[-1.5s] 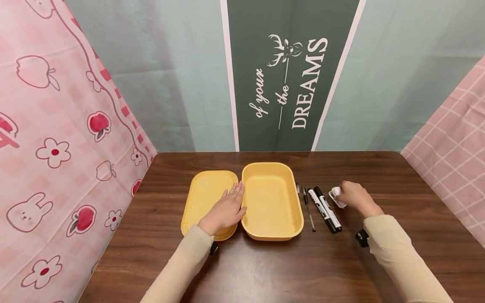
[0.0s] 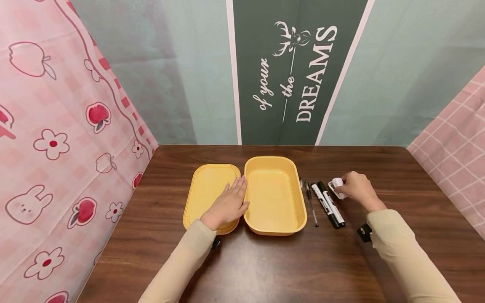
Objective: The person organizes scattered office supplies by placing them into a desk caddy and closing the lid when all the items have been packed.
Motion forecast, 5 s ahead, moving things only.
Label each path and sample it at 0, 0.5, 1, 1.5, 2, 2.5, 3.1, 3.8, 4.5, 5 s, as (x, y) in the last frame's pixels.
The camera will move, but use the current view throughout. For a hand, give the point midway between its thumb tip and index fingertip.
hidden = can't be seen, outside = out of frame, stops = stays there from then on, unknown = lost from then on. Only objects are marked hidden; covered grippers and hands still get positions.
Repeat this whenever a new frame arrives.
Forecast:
small white stapler: (338, 188) (329, 180) (313, 172) (293, 169) (279, 171) (273, 172) stops
right hand: (346, 192) (336, 181) (320, 174) (299, 170) (284, 174) (277, 173) (273, 172) (273, 173) (271, 173) (273, 167)

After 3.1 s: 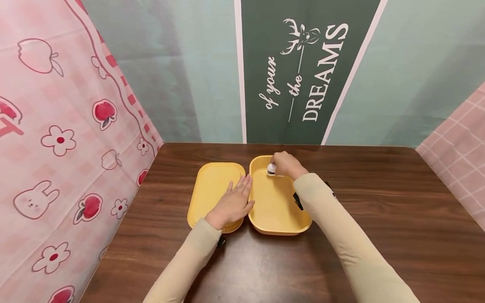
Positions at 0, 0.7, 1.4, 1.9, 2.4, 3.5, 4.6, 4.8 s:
right hand: (278, 173) (278, 173) (276, 173) (278, 167) (287, 160) (334, 175) (337, 192) (336, 192)

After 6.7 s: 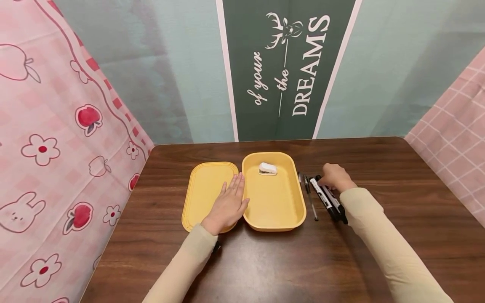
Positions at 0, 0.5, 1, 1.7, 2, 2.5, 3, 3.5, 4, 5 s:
white marker with black cap: (330, 196) (330, 196) (328, 193) (328, 191) (327, 188) (322, 184) (313, 182) (303, 184) (289, 182) (262, 191)
right hand: (329, 185) (329, 185) (328, 179) (329, 176) (329, 175) (327, 170) (315, 169) (304, 169) (292, 166) (265, 177)

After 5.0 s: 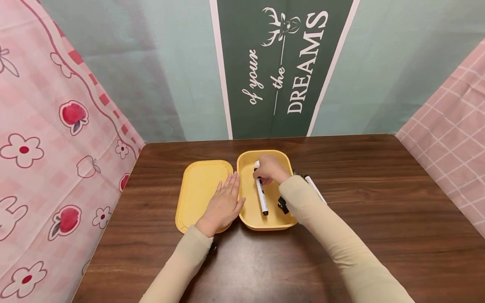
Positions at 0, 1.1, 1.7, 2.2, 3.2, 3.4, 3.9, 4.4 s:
white marker with black cap: (261, 193) (252, 206) (252, 206) (253, 202) stops
right hand: (264, 178) (256, 190) (256, 190) (257, 188) (267, 172) (272, 172) (289, 165) (306, 166)

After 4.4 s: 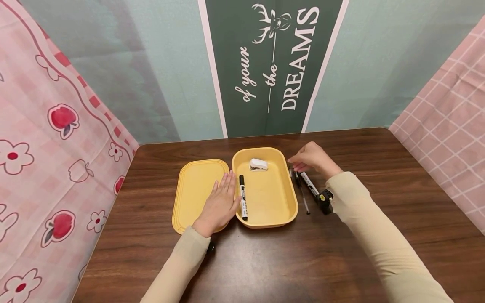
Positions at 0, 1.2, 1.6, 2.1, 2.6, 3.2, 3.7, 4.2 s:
white marker with long black cap: (314, 192) (315, 190) (314, 192) (312, 192) (307, 188) (302, 181) (297, 177) (288, 176)
right hand: (295, 164) (314, 176) (314, 179) (314, 178) (312, 173) (307, 166) (303, 162) (292, 160)

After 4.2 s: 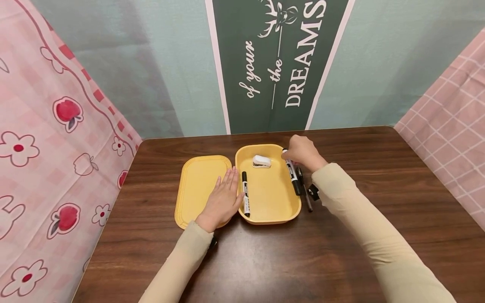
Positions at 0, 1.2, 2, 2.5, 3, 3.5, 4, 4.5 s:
white marker with long black cap: (293, 173) (261, 190) (253, 194) stops
right hand: (296, 156) (263, 174) (257, 178) (254, 178) (256, 178) (260, 174) (269, 167) (287, 162)

